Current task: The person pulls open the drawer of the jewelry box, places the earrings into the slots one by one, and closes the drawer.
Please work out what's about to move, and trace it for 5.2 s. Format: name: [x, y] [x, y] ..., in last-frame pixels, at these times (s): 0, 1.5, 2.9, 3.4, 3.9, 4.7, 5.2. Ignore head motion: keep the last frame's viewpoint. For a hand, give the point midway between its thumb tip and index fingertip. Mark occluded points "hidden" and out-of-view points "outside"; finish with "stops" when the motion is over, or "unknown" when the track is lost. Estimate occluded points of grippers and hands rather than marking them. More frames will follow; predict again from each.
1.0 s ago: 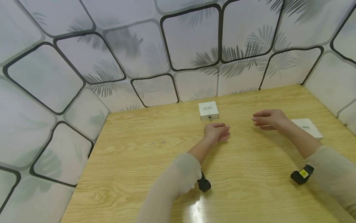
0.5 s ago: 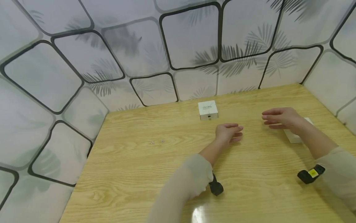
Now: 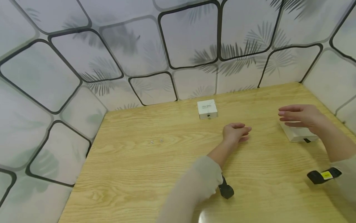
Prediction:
white jewelry box with sliding drawer: [299, 131] [299, 131] [292, 132] [287, 134] [284, 134] [278, 134] [269, 134]
left hand: [248, 126] [282, 133] [282, 132] [274, 131] [271, 131] [266, 131] [257, 131]

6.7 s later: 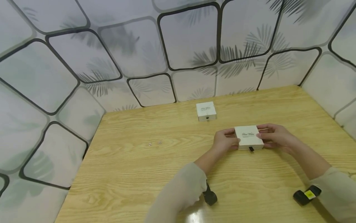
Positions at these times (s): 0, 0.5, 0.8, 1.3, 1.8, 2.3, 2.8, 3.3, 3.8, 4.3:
white jewelry box with sliding drawer: [249, 137] [241, 137] [236, 137] [227, 138] [218, 137] [214, 137] stops
left hand: [238, 135] [231, 135] [226, 135] [217, 136] [208, 135] [204, 135] stops
right hand: [254, 132] [248, 132] [243, 131] [233, 131] [225, 131] [221, 131] [219, 131] [219, 131] stops

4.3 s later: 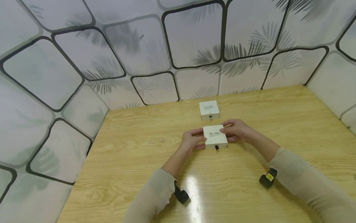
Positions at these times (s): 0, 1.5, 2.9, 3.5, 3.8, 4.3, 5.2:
left hand: [205, 134] [205, 141] [218, 149] stops

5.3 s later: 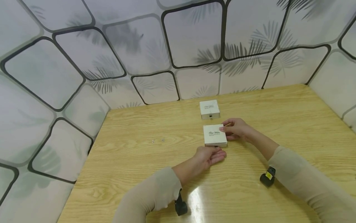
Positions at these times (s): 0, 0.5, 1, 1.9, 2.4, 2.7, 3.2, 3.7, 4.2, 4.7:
left hand: [220, 148] [221, 149] [221, 150] [221, 153] [222, 156] [222, 158] [223, 161] [223, 164] stops

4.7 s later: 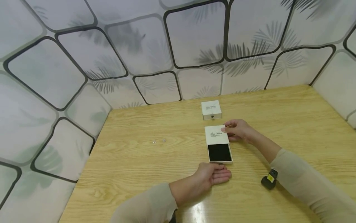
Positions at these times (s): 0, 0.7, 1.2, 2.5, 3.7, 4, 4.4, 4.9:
left hand: [225, 167] [225, 167] [225, 167] [211, 178] [182, 149] [173, 145] [164, 142] [163, 141]

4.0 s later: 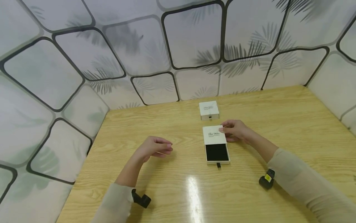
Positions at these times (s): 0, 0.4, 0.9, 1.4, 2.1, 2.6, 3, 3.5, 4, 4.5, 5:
small silver earring: [162, 140] [162, 140] [162, 140] [162, 140] [165, 140] [166, 139] [170, 140] [173, 141] [177, 140] [185, 141] [193, 141]
left hand: [171, 145] [162, 142] [161, 141] [163, 140] [167, 142] [168, 139] [172, 141] [175, 142] [179, 141] [187, 142] [196, 142]

